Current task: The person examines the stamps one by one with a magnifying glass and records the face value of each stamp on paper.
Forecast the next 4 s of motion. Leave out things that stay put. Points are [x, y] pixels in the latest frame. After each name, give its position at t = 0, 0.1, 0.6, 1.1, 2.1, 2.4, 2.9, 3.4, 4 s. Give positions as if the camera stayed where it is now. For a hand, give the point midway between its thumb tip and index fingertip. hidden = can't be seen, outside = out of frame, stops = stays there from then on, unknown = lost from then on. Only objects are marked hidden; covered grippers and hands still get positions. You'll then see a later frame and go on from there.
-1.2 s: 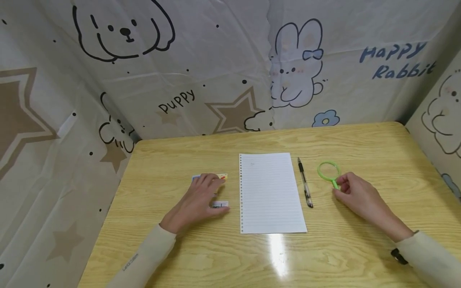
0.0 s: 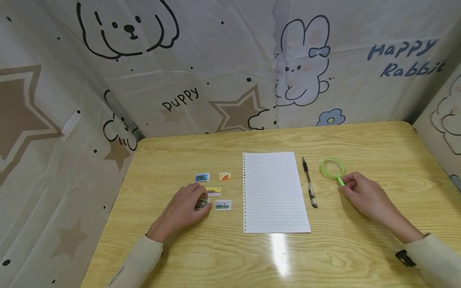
green magnifying glass: [333, 170] [332, 170] [327, 165] [303, 163] [258, 171] [244, 176] [232, 186] [220, 197] [212, 202]
right hand: [337, 183] [337, 183] [330, 179] [310, 176] [269, 185] [258, 189] [246, 198] [235, 205] [228, 208]

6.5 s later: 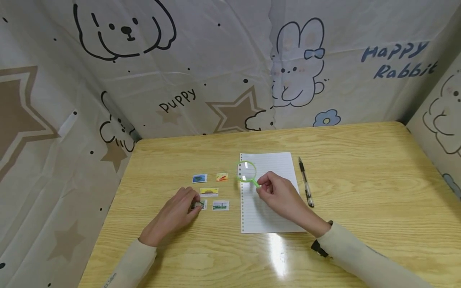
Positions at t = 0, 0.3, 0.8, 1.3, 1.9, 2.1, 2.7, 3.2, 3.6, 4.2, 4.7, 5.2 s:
green magnifying glass: [247, 173] [254, 171] [269, 168] [286, 167] [305, 165] [311, 167] [322, 170] stops
left hand: [200, 203] [200, 203] [200, 203] [200, 203] [202, 202] [203, 201] [216, 195] [229, 193] [240, 193] [244, 195] stops
right hand: [257, 186] [263, 185] [276, 183] [290, 182] [305, 180] [310, 181] [322, 183] [324, 185] [324, 187] [325, 187] [320, 176] [304, 176]

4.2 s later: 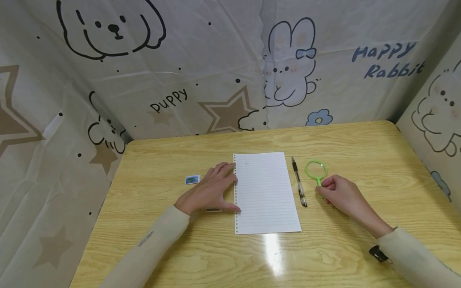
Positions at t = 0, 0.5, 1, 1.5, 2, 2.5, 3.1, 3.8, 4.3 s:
black pen: [299, 182] [299, 182] [299, 182] [295, 180] [296, 172] [295, 162] [310, 158] [313, 162] [296, 151]
right hand: [317, 186] [313, 176] [297, 176] [294, 176] [292, 166] [292, 159] [291, 161] [288, 163] [274, 158]

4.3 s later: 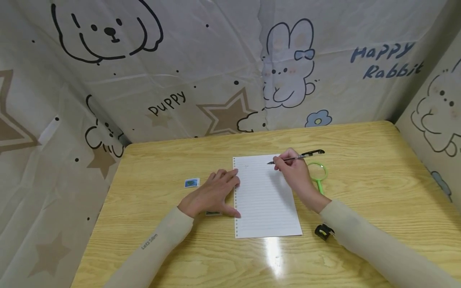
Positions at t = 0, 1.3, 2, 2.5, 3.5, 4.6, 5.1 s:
black pen: [296, 157] [277, 155] [279, 155] [280, 155] [284, 153] [289, 155] [286, 159]
right hand: [274, 159] [261, 161] [263, 160] [265, 161] [266, 158] [276, 153] [279, 155]

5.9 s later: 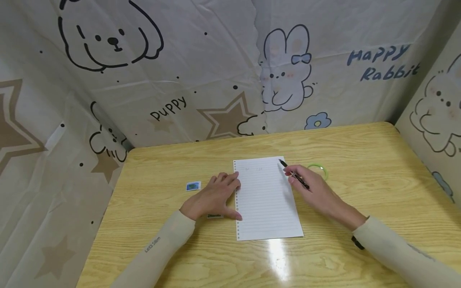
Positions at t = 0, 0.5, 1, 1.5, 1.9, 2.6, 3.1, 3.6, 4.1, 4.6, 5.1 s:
black pen: [295, 174] [302, 178] [303, 180] [300, 180] [298, 181] stops
right hand: [285, 173] [291, 180] [291, 185] [291, 185] [292, 185] [292, 183] [291, 184] [292, 181] [308, 180] [320, 188] [324, 188]

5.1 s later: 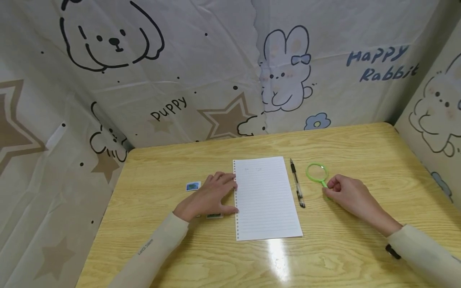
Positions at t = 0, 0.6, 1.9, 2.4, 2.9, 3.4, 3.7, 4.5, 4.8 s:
green magnifying glass: [318, 174] [318, 174] [319, 173] [316, 172] [307, 170] [291, 170] [279, 171] [248, 174] [240, 177]
left hand: [237, 198] [229, 192] [210, 197] [206, 198] stops
right hand: [323, 189] [324, 189] [325, 186] [322, 186] [312, 184] [298, 185] [289, 185] [260, 188] [252, 190]

